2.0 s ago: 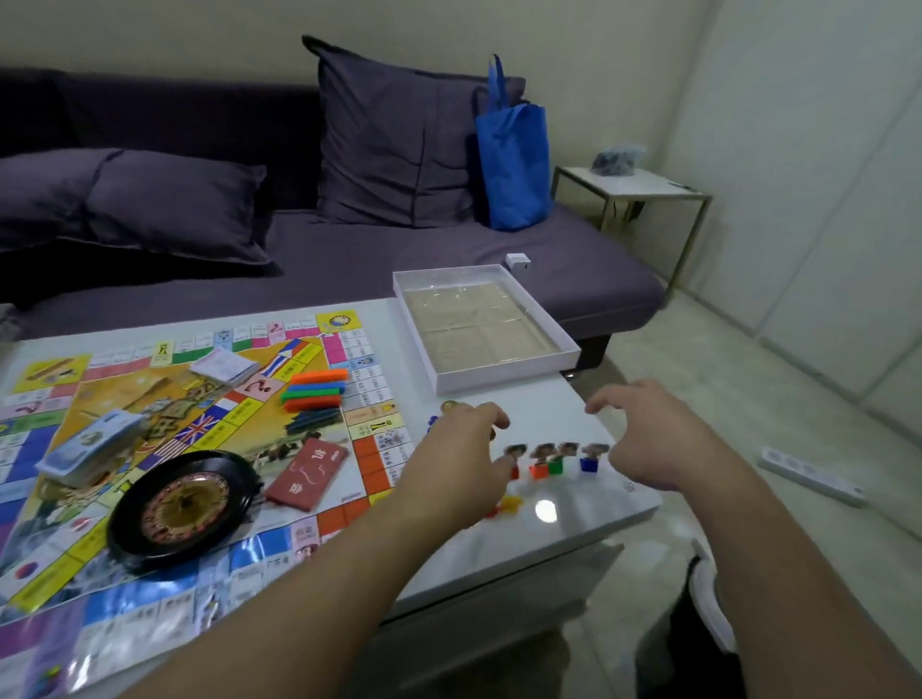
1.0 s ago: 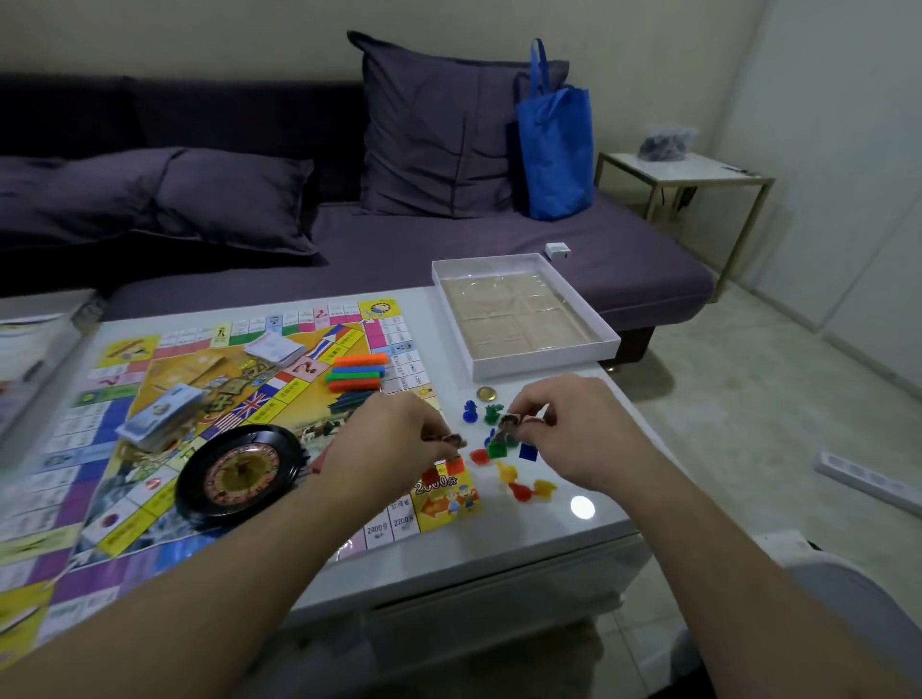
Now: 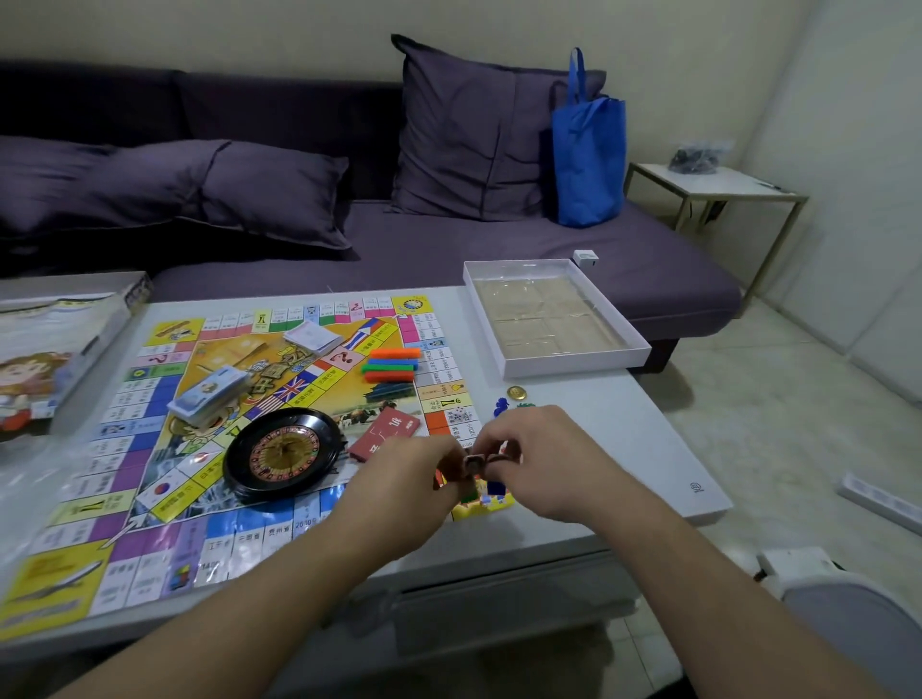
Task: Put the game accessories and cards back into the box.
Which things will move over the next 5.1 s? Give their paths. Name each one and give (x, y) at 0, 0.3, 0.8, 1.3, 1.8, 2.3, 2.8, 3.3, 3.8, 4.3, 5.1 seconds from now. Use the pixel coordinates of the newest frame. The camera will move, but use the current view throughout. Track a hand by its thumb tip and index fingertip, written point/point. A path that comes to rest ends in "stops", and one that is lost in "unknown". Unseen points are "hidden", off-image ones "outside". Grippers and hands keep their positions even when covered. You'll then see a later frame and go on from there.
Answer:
green and blue based character standees: (486, 476) (478, 487) (477, 494) stops
orange stack of plastic pieces: (393, 353) (393, 353) (393, 353) (393, 353) (393, 353) (393, 353) (393, 353) (393, 353) (393, 353) (393, 353) (340, 338)
blue stack of plastic pieces: (390, 366) (390, 366) (390, 366) (390, 366) (390, 366) (390, 366) (390, 366) (390, 366) (390, 366) (369, 359) (323, 345)
green stack of plastic pieces: (392, 362) (392, 362) (392, 362) (392, 362) (392, 362) (392, 362) (392, 362) (392, 362) (392, 362) (370, 358) (323, 350)
red stack of plastic pieces: (389, 376) (389, 376) (389, 376) (389, 376) (389, 376) (389, 376) (389, 376) (389, 376) (389, 376) (364, 369) (314, 355)
left hand: (468, 480)/(468, 468) (447, 487)/(459, 472) (456, 496)/(464, 477) (424, 470)/(427, 472) (330, 434)/(337, 434) (424, 404)/(444, 402) (419, 400)/(438, 398) (269, 404)/(293, 400) (215, 414)/(243, 400) (208, 405)/(227, 397) (210, 408)/(225, 401)
right hand: (487, 463)/(470, 460) (497, 475)/(473, 464) (490, 481)/(478, 462) (478, 429)/(474, 435) (448, 365)/(429, 372) (461, 409)/(451, 414) (479, 395)/(464, 385) (348, 390)/(331, 395) (259, 414)/(248, 409) (335, 386)/(322, 345) (322, 366)/(330, 342)

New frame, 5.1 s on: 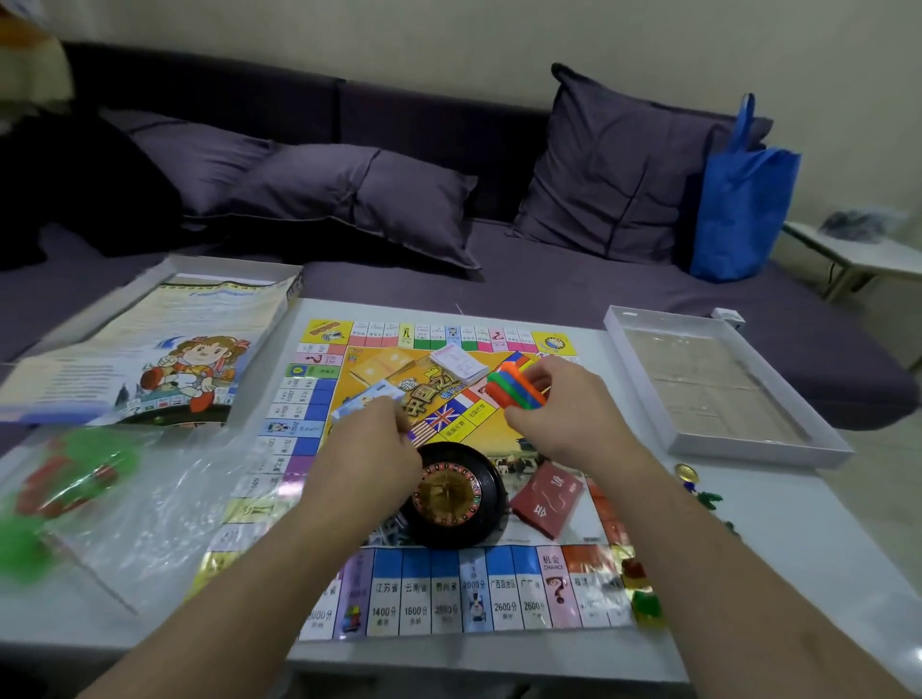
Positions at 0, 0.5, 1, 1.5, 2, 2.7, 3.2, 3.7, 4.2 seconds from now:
orange stack of plastic pieces: (523, 382) (534, 406) (482, 414) (461, 476) (423, 616) (439, 623) stops
blue stack of plastic pieces: (514, 389) (526, 414) (471, 426) (452, 498) (390, 454) (564, 464) (745, 470) (753, 495) (753, 495)
green stack of plastic pieces: (507, 392) (518, 417) (463, 432) (437, 497) (375, 458) (548, 467) (607, 464) (601, 463) (520, 361)
red stack of plastic pieces: (498, 396) (510, 423) (454, 437) (427, 510) (361, 466) (533, 468) (594, 471) (586, 473) (443, 376)
left hand: (395, 435)/(406, 429) (375, 556)/(364, 455) (443, 431)/(450, 432) (448, 499)/(448, 500) (381, 451)/(379, 447) (561, 464)/(571, 455) (617, 452)/(626, 453) (611, 458)/(617, 457) (460, 354)/(466, 363)
right hand: (506, 411)/(518, 386) (514, 434)/(528, 401) (453, 449)/(472, 411) (472, 485)/(466, 471) (431, 638)/(419, 608) (575, 469)/(568, 470) (771, 488)/(766, 491) (649, 459)/(652, 455) (529, 379)/(534, 370)

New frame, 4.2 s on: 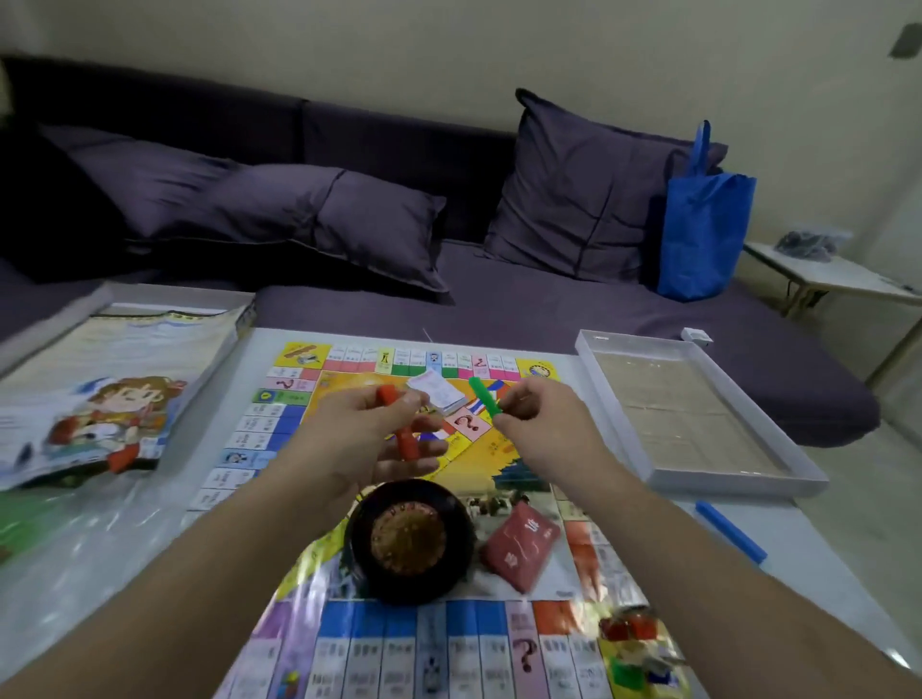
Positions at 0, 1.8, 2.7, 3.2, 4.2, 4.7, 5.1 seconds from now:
green stack of plastic pieces: (486, 398) (418, 346) stops
red stack of plastic pieces: (399, 422) (191, 437) (190, 447) stops
thick stack of play money: (336, 440) (336, 440) (336, 440) (336, 440) (347, 431) stops
left hand: (417, 399)/(425, 407) (110, 469)/(86, 488) (325, 478)/(355, 487) (428, 503)/(454, 502) (323, 467)/(318, 436) (330, 458)/(321, 439) (335, 454)/(327, 439)
right hand: (496, 418)/(501, 409) (182, 448)/(206, 456) (477, 504)/(463, 494) (557, 548)/(554, 545) (508, 517)/(495, 514) (503, 524)/(490, 521) (502, 528)/(489, 527)

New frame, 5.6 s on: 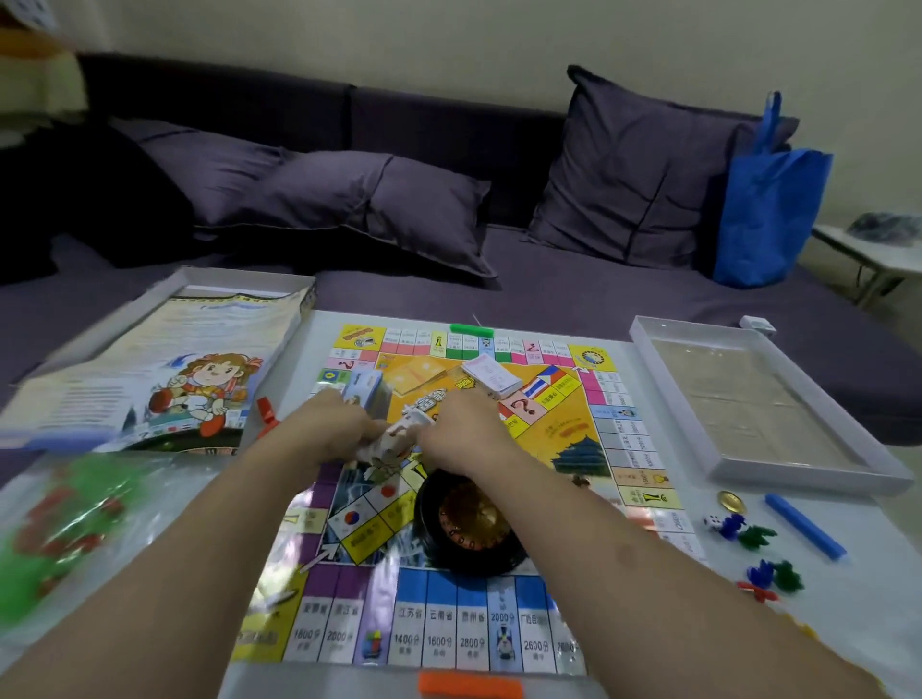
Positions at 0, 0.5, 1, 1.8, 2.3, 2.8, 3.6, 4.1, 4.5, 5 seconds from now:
thick stack of play money: (357, 392) (350, 383) (437, 399) (485, 571) (497, 572) (497, 561) (490, 571) (454, 544) (454, 547) (484, 569)
small bunch of blue play banknotes: hidden hidden hidden hidden hidden hidden (570, 547) (587, 556) (568, 641) (582, 669)
left hand: (382, 430)/(356, 426) (368, 413)/(348, 408) (458, 434)/(459, 424) (539, 559)/(551, 548) (550, 565)/(556, 547) (528, 549)/(535, 533) (536, 569)/(517, 532) (492, 540)/(464, 514) (487, 537)/(463, 514) (528, 568)/(495, 537)
right hand: (404, 432)/(442, 435) (401, 430)/(424, 395) (468, 407)/(444, 420) (489, 578)/(488, 486) (459, 667)/(475, 452) (492, 615)/(517, 465) (569, 547)/(559, 530) (601, 562)/(597, 557) (587, 657)/(577, 621) (597, 603)/(571, 584)

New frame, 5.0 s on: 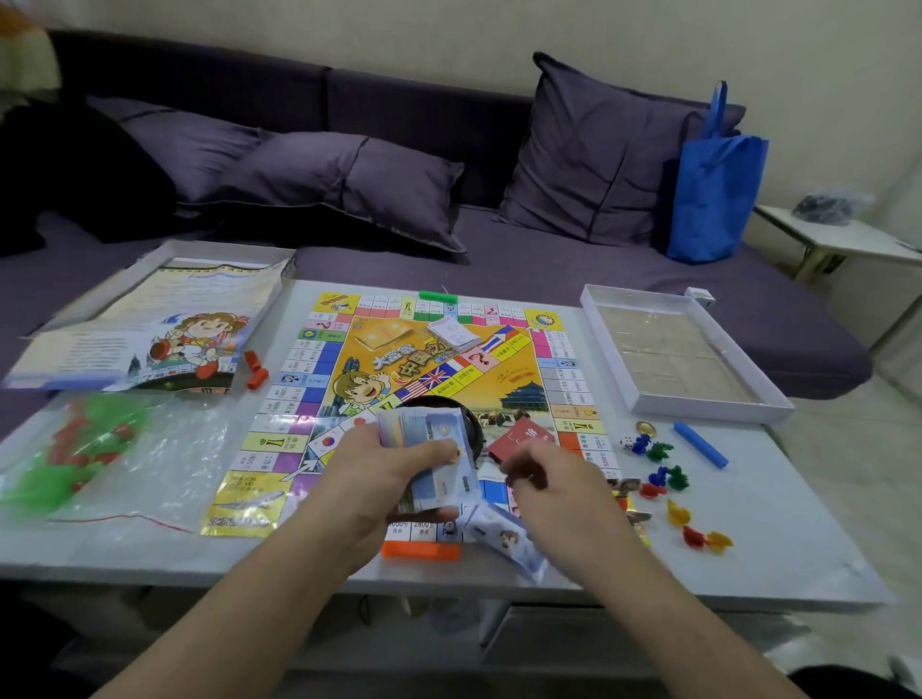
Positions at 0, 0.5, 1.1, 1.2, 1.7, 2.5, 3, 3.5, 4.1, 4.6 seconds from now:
thick stack of play money: (429, 457) (440, 455) (465, 450) (477, 447) (523, 435) (535, 447) (491, 432) (441, 409) (392, 326) (400, 335)
small bunch of blue play banknotes: hidden (499, 442) (533, 430) (570, 413) (760, 477) (757, 498) stops
small bunch of blue play banknotes: hidden hidden hidden hidden hidden hidden hidden (499, 395) (484, 295) hidden
left hand: (460, 451)/(439, 436) (474, 450)/(469, 430) (501, 447)/(485, 427) (506, 442)/(490, 426) (552, 432)/(536, 420) (568, 442)/(542, 432) (515, 432)/(495, 417) (476, 402)/(462, 394) (410, 313)/(405, 314) (421, 321)/(412, 324)
right hand: (515, 481)/(496, 469) (498, 446)/(501, 446) (539, 433)/(533, 431) (576, 414)/(572, 415) (771, 477)/(783, 493) (560, 445)/(567, 444) (529, 429)/(532, 429) (504, 396)/(510, 396) (489, 295)/(498, 301) (443, 291)/(442, 293)

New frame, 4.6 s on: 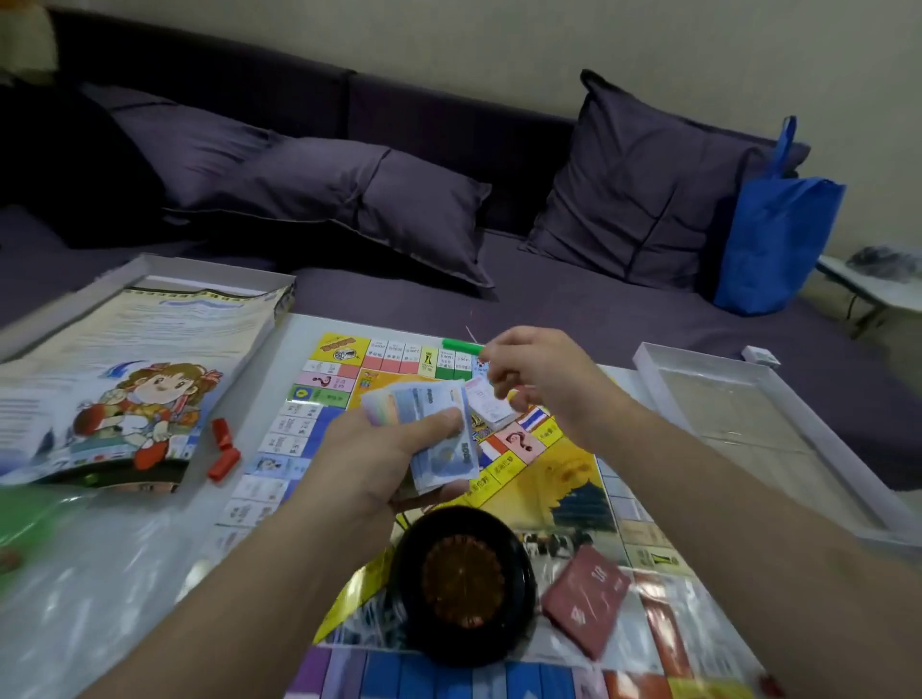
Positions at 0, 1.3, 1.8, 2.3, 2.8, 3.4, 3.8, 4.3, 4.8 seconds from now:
thick stack of play money: (429, 432) (409, 565) (178, 484) (105, 430) (319, 547) (445, 641) (461, 649) (448, 636) (474, 675)
small bunch of blue play banknotes: hidden (507, 544) (326, 527) (204, 527) (204, 518) stops
bunch of blue play banknotes: hidden hidden hidden hidden hidden (518, 613) (553, 597) (577, 603) (611, 637)
left hand: (462, 419)/(446, 413) (465, 560)/(447, 523) (205, 473)/(186, 462) (117, 406)/(115, 417) (355, 543)/(352, 523) (484, 639)/(469, 588) (522, 640)/(493, 584) (514, 631)/(486, 587) (546, 684)/(505, 627)
right hand: (488, 364)/(486, 366) (506, 542)/(492, 529) (328, 522)/(337, 519) (206, 515)/(234, 482) (353, 540)/(346, 513) (499, 607)/(477, 579) (532, 597)/(513, 594) (567, 586)/(553, 605) (595, 616)/(583, 628)

